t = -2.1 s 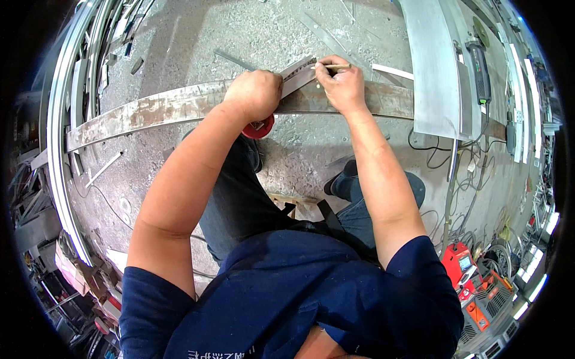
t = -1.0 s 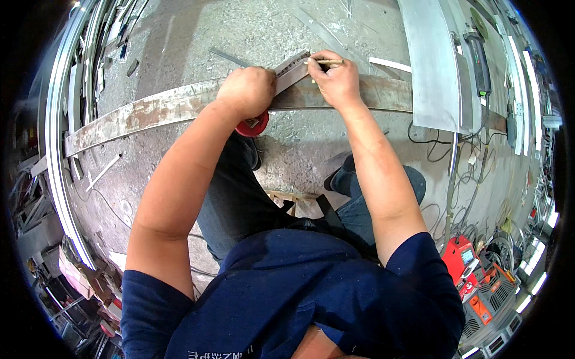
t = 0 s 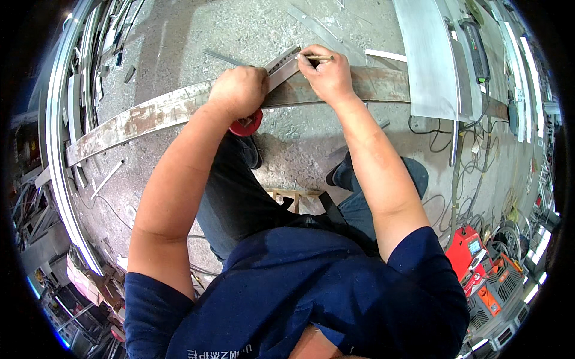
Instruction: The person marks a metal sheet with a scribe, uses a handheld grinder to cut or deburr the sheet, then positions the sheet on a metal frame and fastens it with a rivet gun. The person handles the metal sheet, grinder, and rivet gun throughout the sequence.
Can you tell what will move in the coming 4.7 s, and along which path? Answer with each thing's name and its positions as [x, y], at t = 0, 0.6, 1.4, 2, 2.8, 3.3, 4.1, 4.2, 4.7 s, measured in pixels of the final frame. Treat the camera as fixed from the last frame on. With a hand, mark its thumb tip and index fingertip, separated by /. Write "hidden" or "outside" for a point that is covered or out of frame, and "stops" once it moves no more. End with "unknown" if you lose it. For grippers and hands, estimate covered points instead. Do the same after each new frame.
small rectangular metal plate: [281, 74] [282, 71] [280, 71] [292, 79] [281, 87] [277, 96] [276, 99] [275, 100] [271, 98]
red tape measure: [245, 122] [245, 121] [246, 120] [255, 136] [267, 169] [259, 176] stops
pointed metal scribe: [316, 57] [319, 55] [323, 57] [325, 82] [331, 111] [315, 120] [318, 130] [318, 130] [350, 122]
left hand: [262, 82]/[257, 87] [264, 79]/[258, 83] [263, 75]/[256, 80] [263, 82]/[259, 94] [277, 116]/[274, 124] [276, 126]/[276, 123] [276, 133]/[275, 130] stops
right hand: [299, 59]/[302, 57] [300, 56]/[303, 57] [304, 54]/[305, 55] [313, 90]/[317, 70] [320, 104]/[316, 108] [294, 119]/[292, 123] [298, 126]/[297, 135] [298, 126]/[299, 136] [341, 106]/[328, 121]

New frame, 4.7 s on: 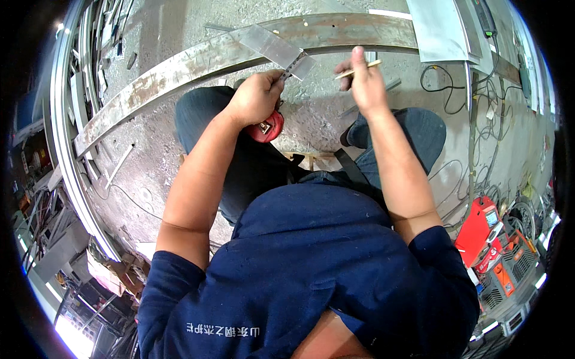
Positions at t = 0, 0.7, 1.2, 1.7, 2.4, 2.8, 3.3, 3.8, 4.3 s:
small rectangular metal plate: [272, 48] [272, 48] [272, 48] [272, 48] [285, 41] [290, 32] [292, 53] [325, 112] [344, 135]
red tape measure: [265, 127] [266, 124] [267, 124] [267, 123] [229, 103] [180, 74] [168, 76] stops
pointed metal scribe: [358, 69] [326, 53] [324, 52] [341, 47] [339, 58] [344, 46] [356, 35] [507, 124] [464, 207]
left hand: [284, 83]/[283, 81] [286, 82]/[287, 76] [286, 81]/[287, 76] [286, 80]/[287, 75] [225, 48]/[232, 52] [177, 36]/[164, 49] [267, 62]/[257, 40] [325, 127]/[356, 116] [345, 176]/[372, 146]
right hand: [346, 53]/[335, 70] [310, 61]/[308, 57] [308, 63]/[306, 56] [316, 50]/[316, 56] [317, 54]/[319, 65] [323, 42]/[322, 49] [332, 40]/[329, 44] [507, 109]/[477, 74] [414, 169]/[430, 150]

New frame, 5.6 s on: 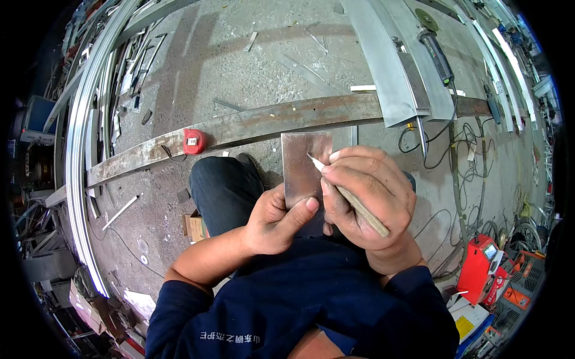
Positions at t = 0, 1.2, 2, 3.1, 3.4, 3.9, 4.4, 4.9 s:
small rectangular metal plate: [305, 175] [303, 178] [303, 179] [292, 173] [293, 173] [294, 173] [289, 173] [306, 176]
pointed metal scribe: [350, 197] [352, 199] [352, 199] [336, 206] [341, 203] [336, 206] [409, 173] [379, 184]
left hand: [311, 206]/[330, 195] [311, 209]/[327, 201] [313, 216]/[327, 197] [306, 206]/[316, 192] [308, 206]/[318, 190] [310, 209]/[316, 188] [299, 194]/[316, 185] [314, 194]/[325, 186]
right hand: [322, 186]/[331, 171] [321, 185]/[331, 173] [322, 184]/[333, 174] [309, 193]/[320, 178] [313, 189]/[324, 176] [313, 188]/[323, 178] [393, 160]/[397, 142] [360, 174]/[359, 159]

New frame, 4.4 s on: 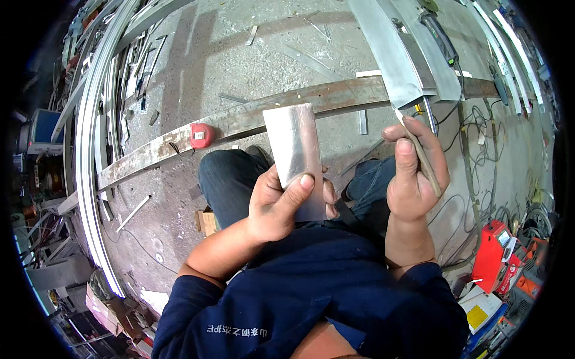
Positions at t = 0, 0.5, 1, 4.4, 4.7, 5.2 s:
small rectangular metal plate: [296, 159] [313, 161] [323, 166] [323, 179] [359, 101] [531, 162]
pointed metal scribe: [419, 153] [388, 164] [378, 165] hidden hidden hidden
left hand: [306, 179]/[324, 170] [322, 179]/[333, 171] [331, 187]/[339, 178] [324, 191]/[321, 192] [359, 127]/[351, 127] [527, 198]/[513, 167]
right hand: [401, 140]/[403, 121] [367, 155]/[365, 139] [351, 154]/[353, 144] [376, 193]/[387, 176] [381, 201]/[390, 188] [423, 248]/[424, 240]

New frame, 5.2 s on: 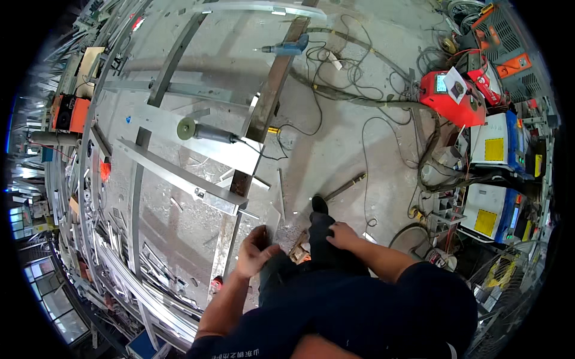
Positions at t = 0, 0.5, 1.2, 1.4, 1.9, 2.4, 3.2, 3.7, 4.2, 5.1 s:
small rectangular metal plate: [270, 224] [270, 137] [270, 94] [271, 87] [273, 84] [274, 85] [273, 85] [266, 82] stops
blue electric drill: [287, 48] [287, 48] [287, 48] [287, 48] [289, 53] [286, 47] [286, 47] [286, 47] [289, 49] [273, 40]
left hand: [279, 247]/[271, 230] [282, 148]/[274, 151] [283, 94]/[279, 106] [284, 88]/[279, 99] [290, 87]/[284, 97] [321, 108]/[326, 118] [342, 121]/[346, 132] [352, 84]/[359, 93] [271, 1]/[275, 5] [223, 55]/[232, 64]
right hand: [328, 237]/[332, 227] [386, 173]/[389, 171] [342, 57]/[342, 52] [308, 48]/[305, 38] [298, 61]/[292, 47] [272, 71]/[270, 70] [268, 77]/[268, 76] [303, 42]/[303, 43] [292, 46]/[292, 45] [269, 39]/[273, 46]

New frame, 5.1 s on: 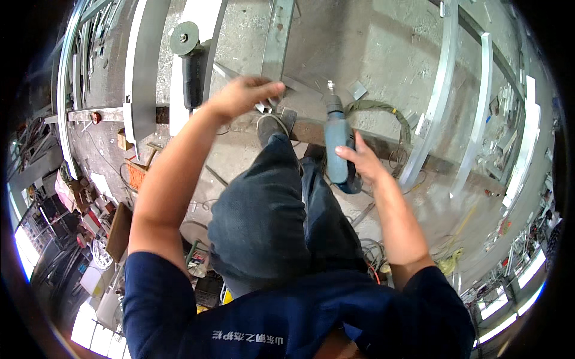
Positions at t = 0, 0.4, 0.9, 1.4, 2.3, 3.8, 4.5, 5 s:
blue electric drill: [340, 148] [312, 153] [320, 154] [318, 157] [315, 156] [313, 155] [311, 155] [315, 143]
left hand: [283, 87]/[280, 97] [308, 123]/[317, 132] [304, 121]/[314, 137] [307, 124]/[313, 136] [305, 121]/[313, 135] [312, 129]/[319, 147] [312, 131]/[319, 146] [310, 117]/[322, 134]
right hand: [338, 147]/[344, 134] [319, 186]/[328, 144] [350, 181]/[333, 145] [344, 186]/[326, 151] [340, 183]/[324, 148] [341, 184]/[329, 143] [338, 181]/[325, 143] [344, 161]/[324, 127]

